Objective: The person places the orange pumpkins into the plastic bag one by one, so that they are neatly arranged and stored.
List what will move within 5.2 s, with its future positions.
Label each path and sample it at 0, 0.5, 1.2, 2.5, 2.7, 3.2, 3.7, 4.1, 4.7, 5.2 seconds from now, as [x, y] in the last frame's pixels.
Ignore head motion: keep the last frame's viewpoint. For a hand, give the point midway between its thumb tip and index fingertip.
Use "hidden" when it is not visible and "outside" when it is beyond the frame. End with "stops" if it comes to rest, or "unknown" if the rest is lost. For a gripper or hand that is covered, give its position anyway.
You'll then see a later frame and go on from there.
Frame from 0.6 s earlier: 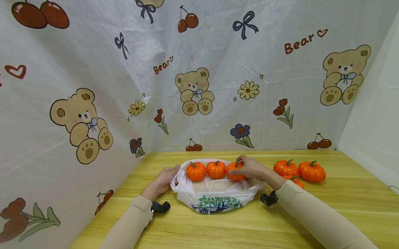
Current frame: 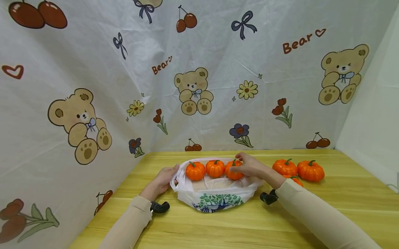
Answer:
small orange pumpkin: [295, 184] [295, 184] [295, 184] [295, 184] [295, 184] [291, 188] [291, 189] [292, 186] [280, 172] [261, 163]
right hand: [236, 165] [240, 163] [255, 162] [287, 175] [288, 179] [289, 184] [289, 185] [291, 180] [277, 168] [258, 162]

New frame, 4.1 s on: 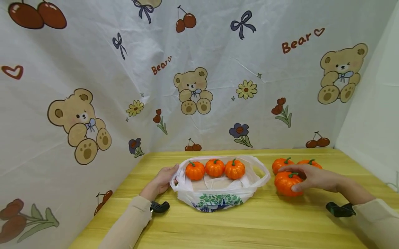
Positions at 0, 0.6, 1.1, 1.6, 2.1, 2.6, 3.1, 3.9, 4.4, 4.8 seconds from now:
small orange pumpkin: [289, 184] [278, 171] [259, 163] [244, 163] [225, 164] [215, 170] [205, 177] [199, 185] stops
right hand: [291, 179] [277, 167] [257, 161] [242, 161] [223, 162] [213, 168] [204, 176] [197, 184] stops

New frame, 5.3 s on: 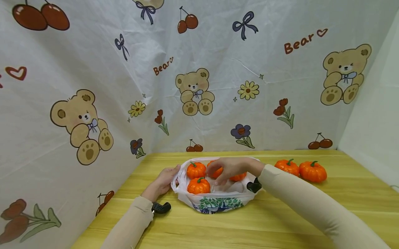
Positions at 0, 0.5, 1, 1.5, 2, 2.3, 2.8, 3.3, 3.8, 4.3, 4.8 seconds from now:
right hand: [213, 181] [224, 175] [240, 167] [254, 157] [271, 153] [281, 151] [302, 152] [312, 158] [313, 164] [313, 167] [315, 168]

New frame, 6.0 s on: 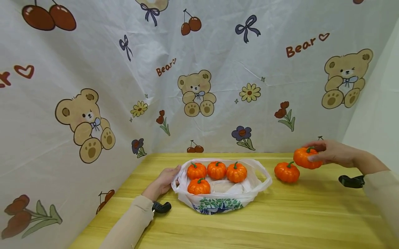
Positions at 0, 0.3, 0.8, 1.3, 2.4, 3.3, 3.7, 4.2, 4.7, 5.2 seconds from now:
small orange pumpkin: [308, 158] [297, 155] [280, 156] [258, 159] [227, 169] [220, 185] stops
right hand: [311, 154] [299, 152] [281, 153] [258, 156] [227, 167] [219, 183] [218, 185] [219, 184] [224, 179] [233, 173]

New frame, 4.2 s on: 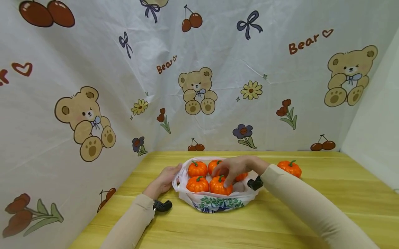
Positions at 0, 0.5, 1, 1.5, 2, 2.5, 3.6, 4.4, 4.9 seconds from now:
small orange pumpkin: [290, 169] [290, 169] [290, 169] [290, 169] [290, 169] [290, 169] [290, 170] [289, 159] [277, 155]
right hand: [220, 183] [225, 177] [234, 172] [252, 162] [270, 156] [282, 156] [289, 167] [287, 157] [276, 152]

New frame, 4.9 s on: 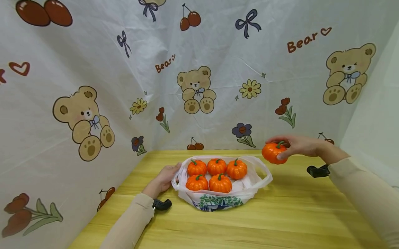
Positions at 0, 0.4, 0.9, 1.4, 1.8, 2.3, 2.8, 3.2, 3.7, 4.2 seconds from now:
small orange pumpkin: [275, 153] [263, 153] [249, 160] [244, 169] [243, 175] [243, 181] stops
right hand: [275, 151] [263, 151] [249, 160] [243, 169] [241, 175] [243, 181] [241, 179] [242, 181] [242, 183] [248, 177]

